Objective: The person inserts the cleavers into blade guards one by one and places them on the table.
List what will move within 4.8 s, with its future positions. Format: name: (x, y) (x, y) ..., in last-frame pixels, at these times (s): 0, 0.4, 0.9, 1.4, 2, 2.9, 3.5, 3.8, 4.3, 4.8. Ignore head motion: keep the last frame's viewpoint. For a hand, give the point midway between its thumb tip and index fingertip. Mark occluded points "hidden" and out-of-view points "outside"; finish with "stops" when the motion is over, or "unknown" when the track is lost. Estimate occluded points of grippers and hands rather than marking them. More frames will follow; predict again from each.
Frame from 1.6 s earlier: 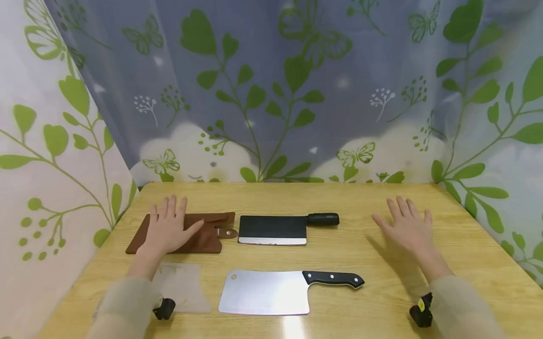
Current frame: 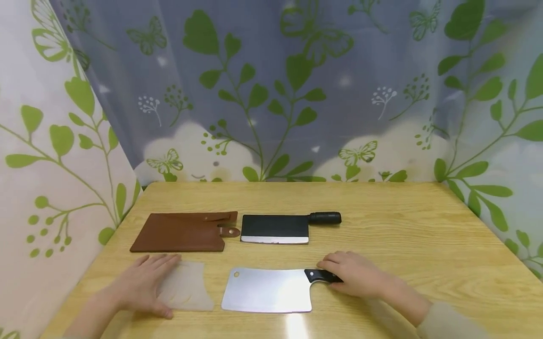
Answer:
silver cleaver with riveted black handle: (288, 289) (290, 288) (302, 286) (310, 272) (315, 258) (312, 249) stops
translucent white plastic blade guard: (171, 286) (172, 286) (170, 288) (175, 287) (207, 266) (220, 264) (223, 262) stops
left hand: (183, 278) (185, 275) (183, 279) (188, 277) (217, 259) (229, 258) (232, 256) stops
right hand: (320, 270) (322, 268) (329, 267) (337, 261) (341, 249) stops

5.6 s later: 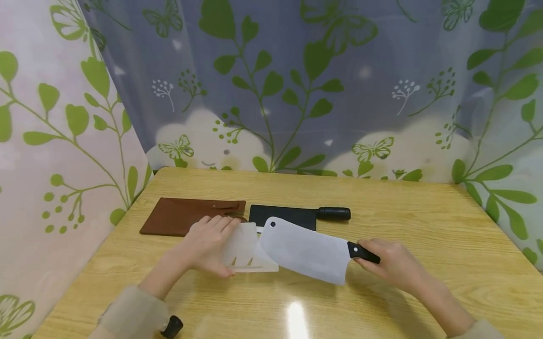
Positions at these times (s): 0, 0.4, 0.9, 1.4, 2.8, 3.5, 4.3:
silver cleaver with riveted black handle: (324, 255) (330, 260) (330, 264) (327, 261) (314, 269) (301, 269) (294, 268)
translucent white plastic blade guard: (230, 248) (231, 248) (229, 252) (234, 251) (242, 262) (246, 264) (262, 268)
left hand: (239, 242) (240, 243) (239, 246) (242, 246) (251, 256) (255, 259) (268, 263)
right hand: (351, 250) (357, 250) (356, 253) (356, 252) (342, 256) (330, 255) (323, 254)

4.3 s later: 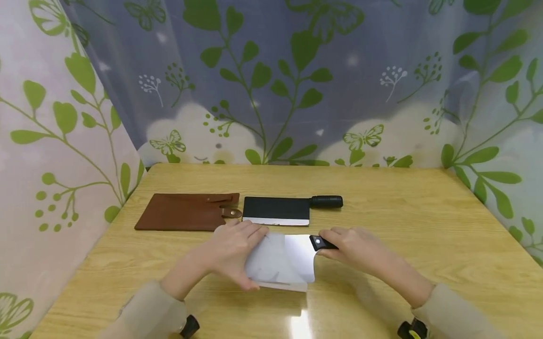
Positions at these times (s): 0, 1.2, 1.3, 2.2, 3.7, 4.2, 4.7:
silver cleaver with riveted black handle: (288, 257) (269, 256) (263, 256) (229, 261) stops
translucent white plastic blade guard: (257, 259) (250, 257) (245, 256) (211, 263) stops
left hand: (263, 254) (257, 251) (253, 251) (223, 257) (203, 210) (206, 212) (208, 214)
right hand: (316, 242) (301, 243) (299, 243) (273, 248) (320, 201) (312, 200) (312, 202)

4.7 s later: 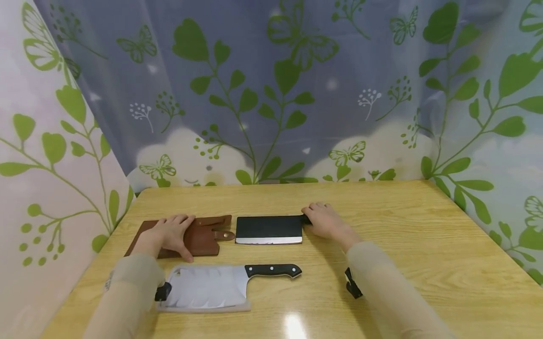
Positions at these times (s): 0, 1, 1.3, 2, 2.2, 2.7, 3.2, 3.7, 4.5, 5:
black-bladed cleaver: (283, 228) (286, 230) (293, 220) (307, 226) (307, 230) (304, 237) (295, 239) (287, 241) (281, 245) (271, 245)
brown leather sheath: (178, 237) (173, 229) (174, 226) (198, 227) (204, 232) (207, 236) (211, 239) (217, 241) (217, 243) (225, 245)
left hand: (199, 234) (194, 223) (194, 218) (218, 225) (224, 230) (227, 233) (230, 236) (236, 237) (236, 242) (245, 244)
right hand: (302, 216) (312, 222) (319, 215) (334, 220) (332, 223) (329, 227) (320, 229) (312, 230) (315, 229) (304, 229)

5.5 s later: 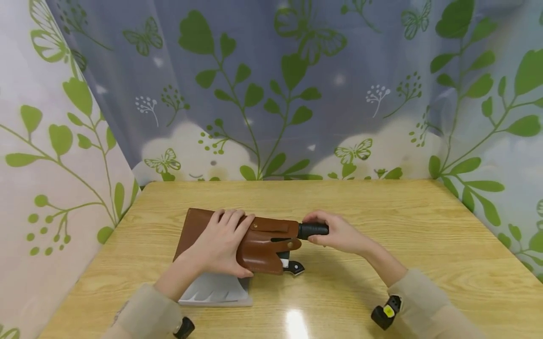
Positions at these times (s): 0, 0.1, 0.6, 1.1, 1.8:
black-bladed cleaver: (268, 244) (267, 243) (258, 240) (255, 239) (247, 235)
brown leather sheath: (235, 242) (234, 241) (224, 240) (230, 240) (228, 236)
right hand: (304, 227) (305, 227) (309, 225) (305, 224) (294, 220)

